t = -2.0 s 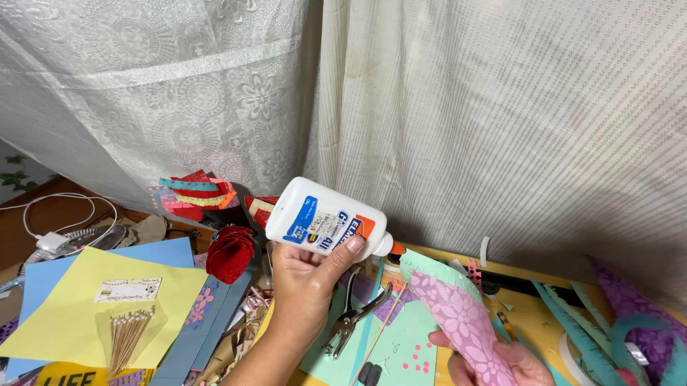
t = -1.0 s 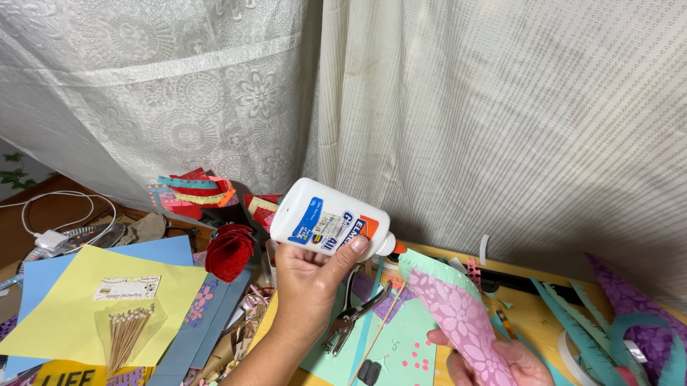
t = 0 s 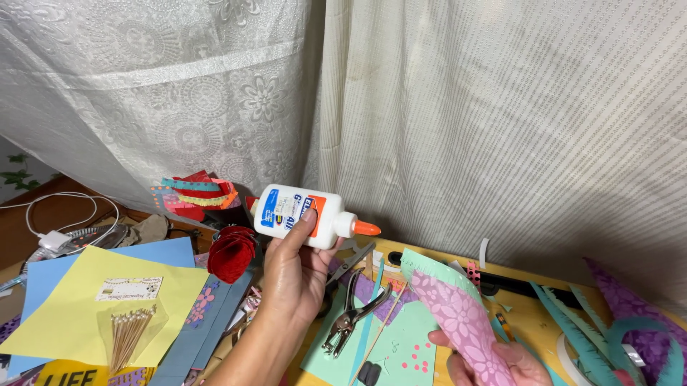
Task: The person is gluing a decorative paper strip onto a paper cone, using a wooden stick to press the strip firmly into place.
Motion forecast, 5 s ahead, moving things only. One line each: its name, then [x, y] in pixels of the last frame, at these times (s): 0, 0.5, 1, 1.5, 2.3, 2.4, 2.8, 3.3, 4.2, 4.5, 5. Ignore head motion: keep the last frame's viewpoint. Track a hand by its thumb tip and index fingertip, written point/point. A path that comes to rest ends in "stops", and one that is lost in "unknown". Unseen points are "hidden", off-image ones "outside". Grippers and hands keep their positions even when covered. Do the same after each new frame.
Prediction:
white glue bottle with orange tip: [304, 217] [310, 208] [451, 239] [463, 248] [556, 308] stops
pink floral paper cone with mint trim: [456, 313] [410, 316] [353, 293] [347, 297] [448, 327] [449, 328] [458, 329] [457, 331] [458, 319] stops
long wooden stick: [380, 329] [380, 329] [380, 329] [380, 329] [372, 340] [372, 338] [358, 340] [396, 295] [333, 331] [337, 331] [334, 304]
left hand: [309, 214]/[309, 203] [342, 237]/[326, 199] [474, 284]/[470, 267] [465, 298]/[466, 282] outside outside [312, 357]/[323, 354] [390, 284]/[393, 285] [399, 308]/[399, 313] [401, 308]/[404, 312] [400, 303]/[396, 297]
right hand: [496, 344]/[435, 339] [438, 344]/[392, 331] [380, 336]/[371, 349] [384, 337]/[382, 339] [462, 342]/[434, 368] [462, 341]/[435, 370] [472, 344]/[443, 371] [470, 349]/[445, 360] [465, 344]/[438, 366] stops

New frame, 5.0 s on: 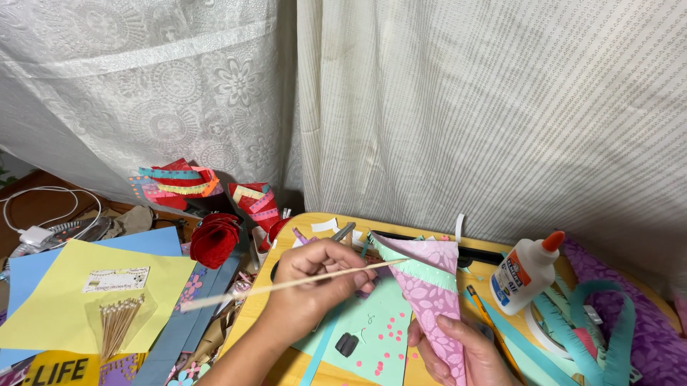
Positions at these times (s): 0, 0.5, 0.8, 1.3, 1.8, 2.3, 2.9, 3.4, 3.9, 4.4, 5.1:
pink floral paper cone with mint trim: [432, 294] [445, 292] [447, 292] [446, 292] [439, 293] [433, 300] [432, 300] [432, 301] [432, 301] [434, 296] [447, 292]
long wooden stick: [299, 282] [306, 258] [324, 274] [327, 278] [278, 254] [269, 251] [269, 253] [268, 253] [267, 251] [275, 251] [327, 279]
left hand: [368, 279]/[364, 273] [351, 291]/[346, 287] [361, 313]/[360, 307] [365, 320]/[363, 311] [338, 264]/[336, 261] [331, 248]/[328, 244] [333, 251]/[331, 247] [333, 250]/[331, 246] [332, 248]/[329, 246] [337, 261]/[334, 263] [378, 310]/[370, 304]
right hand: [438, 317]/[412, 341] [458, 310]/[415, 295] [458, 309]/[416, 292] [457, 311]/[414, 292] [456, 315]/[410, 305] [460, 322]/[409, 320] [460, 325]/[408, 321] [459, 325]/[408, 322] [459, 325]/[407, 321] [461, 323]/[418, 312] [461, 311]/[417, 297]

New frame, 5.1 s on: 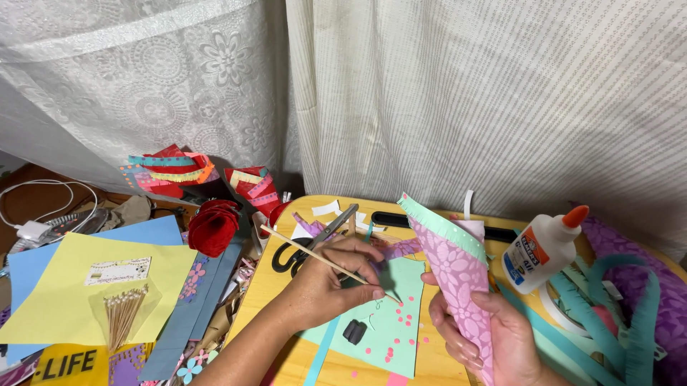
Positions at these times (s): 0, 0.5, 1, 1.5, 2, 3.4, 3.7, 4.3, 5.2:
pink floral paper cone with mint trim: [457, 272] [458, 273] [448, 278] [446, 279] [445, 279] [445, 279] [449, 276] [442, 277] [432, 285]
long wooden stick: [331, 264] [331, 263] [267, 248] [268, 248] [268, 249] [286, 257] [308, 255] [301, 253] [289, 251]
left hand: [385, 294]/[376, 289] [386, 293]/[379, 287] [344, 241]/[340, 236] [345, 237]/[341, 232] [346, 237]/[342, 233] [364, 256]/[358, 253] [375, 295]/[368, 285] [368, 271]/[363, 267] [361, 255]/[358, 250]
right hand: [473, 291]/[425, 279] [472, 292]/[425, 278] [465, 303]/[419, 289] [464, 302]/[420, 293] [464, 306]/[418, 294] [462, 305]/[418, 295] [463, 297]/[421, 286] [452, 302]/[411, 311] [441, 315]/[409, 309]

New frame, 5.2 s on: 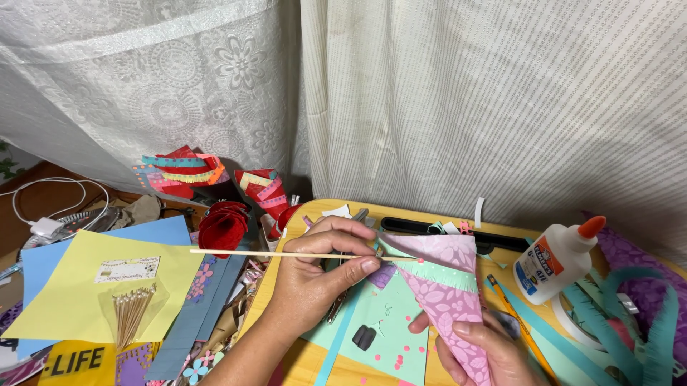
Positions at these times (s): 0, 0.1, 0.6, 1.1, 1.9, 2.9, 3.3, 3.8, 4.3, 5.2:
pink floral paper cone with mint trim: [445, 294] [446, 293] [452, 290] [458, 284] [457, 284] [448, 292] [452, 290] [454, 285] [455, 286] [447, 293]
long wooden stick: [305, 255] [301, 253] [298, 249] [338, 270] [335, 266] [310, 267] [311, 256] [299, 237] [296, 237] [318, 255]
left hand: [377, 261]/[374, 256] [372, 261]/[368, 254] [365, 257]/[362, 253] [397, 304]/[393, 295] [394, 302]/[387, 297] [390, 266]/[385, 260] [381, 264]/[379, 259] [355, 236]/[351, 230] [357, 239]/[354, 231] [385, 261]/[383, 255]
right hand: [454, 324]/[420, 317] [456, 324]/[421, 319] [464, 315]/[428, 323] [474, 305]/[428, 297] [473, 307]/[427, 295] [461, 323]/[423, 303] [467, 314]/[421, 324] [475, 310]/[426, 299] [473, 312]/[425, 299] [460, 320]/[420, 317]

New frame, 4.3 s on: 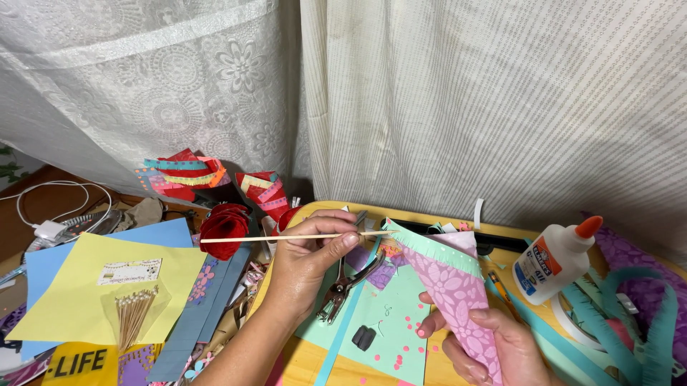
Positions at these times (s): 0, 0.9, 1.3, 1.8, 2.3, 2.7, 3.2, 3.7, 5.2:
long wooden stick: [296, 237] [317, 255] [307, 244] [297, 233] [303, 230] [318, 248] [339, 264] [334, 259] [293, 232]
left hand: [356, 239]/[353, 232] [384, 261]/[382, 255] [360, 245]/[358, 243] [350, 237]/[348, 231] [351, 235]/[349, 229] [376, 276]/[370, 277] [392, 304]/[388, 296] [385, 294]/[380, 289] [343, 239]/[341, 234]
right hand: [472, 311]/[425, 299] [459, 320]/[419, 317] [462, 320]/[421, 307] [471, 313]/[425, 301] [471, 315]/[423, 304] [474, 310]/[427, 300] [475, 308]/[427, 297] [475, 308]/[428, 303] [471, 316]/[421, 319]

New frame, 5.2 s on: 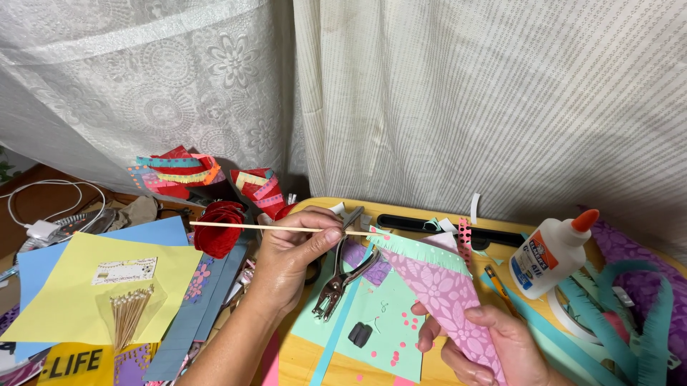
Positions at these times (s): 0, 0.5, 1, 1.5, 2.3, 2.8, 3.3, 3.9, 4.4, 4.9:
pink floral paper cone with mint trim: [443, 288] [443, 289] [444, 289] [445, 288] [465, 277] [463, 278] [462, 277] [451, 281] stops
long wooden stick: [288, 228] [289, 229] [289, 230] [290, 229] [336, 262] [339, 268] [332, 262] [300, 236] stops
left hand: [339, 235]/[336, 230] [338, 235]/[335, 231] [340, 235]/[337, 231] [335, 234]/[334, 231] [380, 308]/[378, 300] [369, 326]/[368, 318] [370, 317]/[366, 309] [358, 249]/[354, 241] stops
right hand: [468, 311]/[418, 314] [469, 311]/[419, 313] [468, 313]/[418, 314] [470, 311]/[419, 312] [468, 307]/[451, 307] [463, 311]/[450, 311] [462, 312]/[449, 313] [459, 318]/[437, 317] [464, 314]/[427, 331] [464, 318]/[430, 326]

